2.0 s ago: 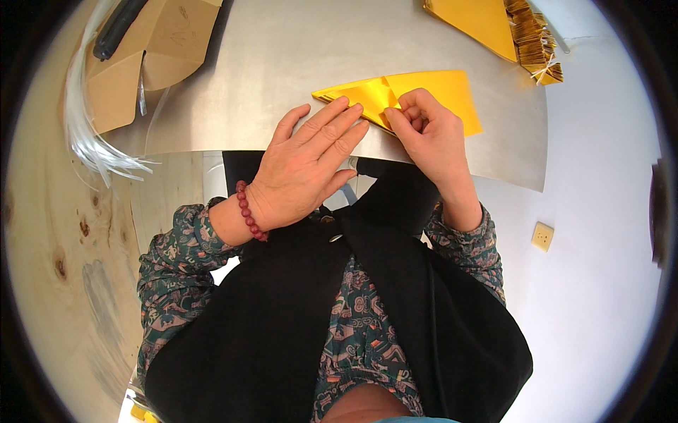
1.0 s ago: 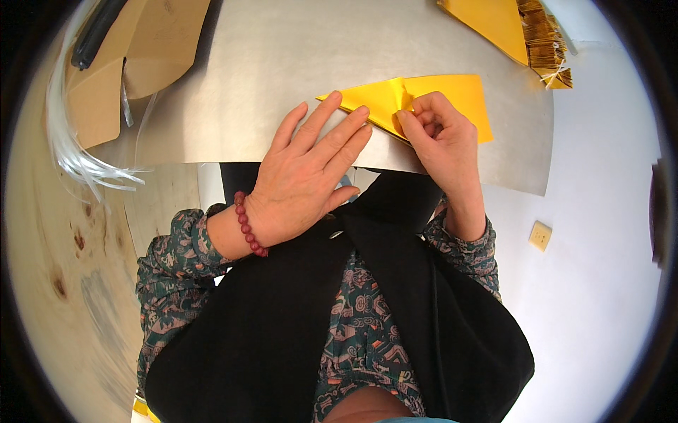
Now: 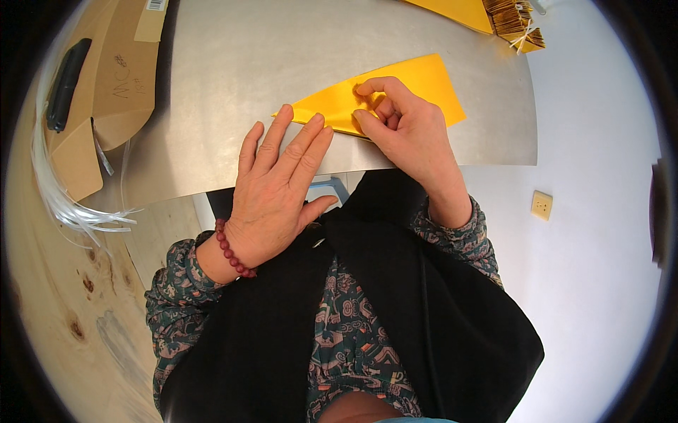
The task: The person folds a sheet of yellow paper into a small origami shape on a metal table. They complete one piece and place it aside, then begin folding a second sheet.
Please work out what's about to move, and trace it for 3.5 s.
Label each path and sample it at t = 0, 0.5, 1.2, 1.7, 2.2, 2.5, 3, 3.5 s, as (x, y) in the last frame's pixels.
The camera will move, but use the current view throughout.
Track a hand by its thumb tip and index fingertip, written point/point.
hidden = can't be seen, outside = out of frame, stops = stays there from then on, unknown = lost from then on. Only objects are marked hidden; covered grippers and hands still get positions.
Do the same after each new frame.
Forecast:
partly folded yellow foil paper sheet: (376, 98) (368, 98) (347, 84) (342, 76) (354, 74) stops
left hand: (323, 198)/(330, 129) (324, 181)/(327, 126) (304, 158)/(299, 107) (304, 159)/(307, 109) (306, 169)/(316, 113) (318, 173)/(323, 114) (265, 146)/(254, 95) (272, 142)/(257, 94)
right hand: (361, 112)/(364, 92) (358, 113)/(363, 92) (361, 167)/(356, 123) (292, 136)/(296, 86) (332, 154)/(316, 87) (337, 149)/(320, 87) unknown

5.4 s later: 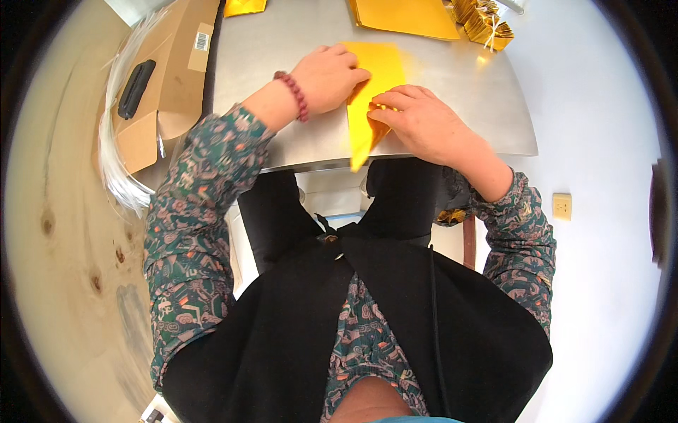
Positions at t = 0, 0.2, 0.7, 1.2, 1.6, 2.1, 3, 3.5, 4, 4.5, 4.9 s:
partly folded yellow foil paper sheet: (372, 93) (341, 92) (343, 105) (343, 112) (345, 96) (347, 99) (356, 104) stops
left hand: (351, 87)/(362, 76) (322, 110)/(322, 91) (333, 149)/(333, 120) (302, 160)/(302, 130) (297, 157)/(294, 118) (360, 181)/(350, 121) (361, 194)/(356, 126) (356, 196)/(353, 129) (354, 197)/(354, 128) (352, 195)/(353, 126) (347, 189)/(352, 127)
right hand: (393, 126)/(374, 113) (392, 121)/(377, 108) (373, 151)/(365, 104) (357, 153)/(362, 110) (365, 119)/(373, 114) (371, 119)/(380, 116) (384, 120)/(389, 120) (383, 122)/(390, 122) (383, 121)/(391, 123) (384, 119)/(390, 116) (384, 127)/(392, 125)

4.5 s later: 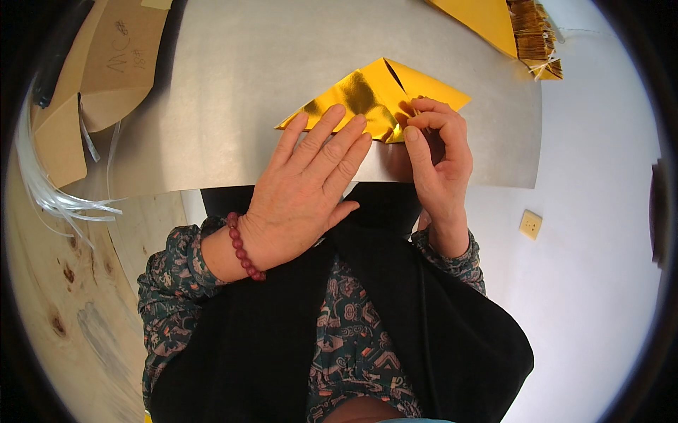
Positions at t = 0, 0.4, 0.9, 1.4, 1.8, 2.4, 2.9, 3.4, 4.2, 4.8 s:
partly folded yellow foil paper sheet: (374, 99) (374, 99) (369, 102) (361, 100) (361, 102) (372, 98) (376, 94) (381, 92) (380, 87) (377, 86)
left hand: (343, 205)/(368, 135) (338, 196)/(366, 134) (333, 193)/(358, 138) (332, 197)/(357, 139) (333, 202)/(357, 144) (334, 199)/(361, 146) (330, 193)/(361, 139) (321, 189)/(351, 142) (307, 182)/(339, 137) (303, 181)/(324, 126)
right hand: (404, 132)/(412, 130) (398, 135)/(408, 138) (406, 141)/(408, 122) (370, 135)/(370, 98) (371, 133)/(370, 100) (380, 128)/(380, 97) (381, 128)/(382, 95) (382, 123)/(380, 94) (384, 114)/(383, 87) (373, 118)/(375, 87)

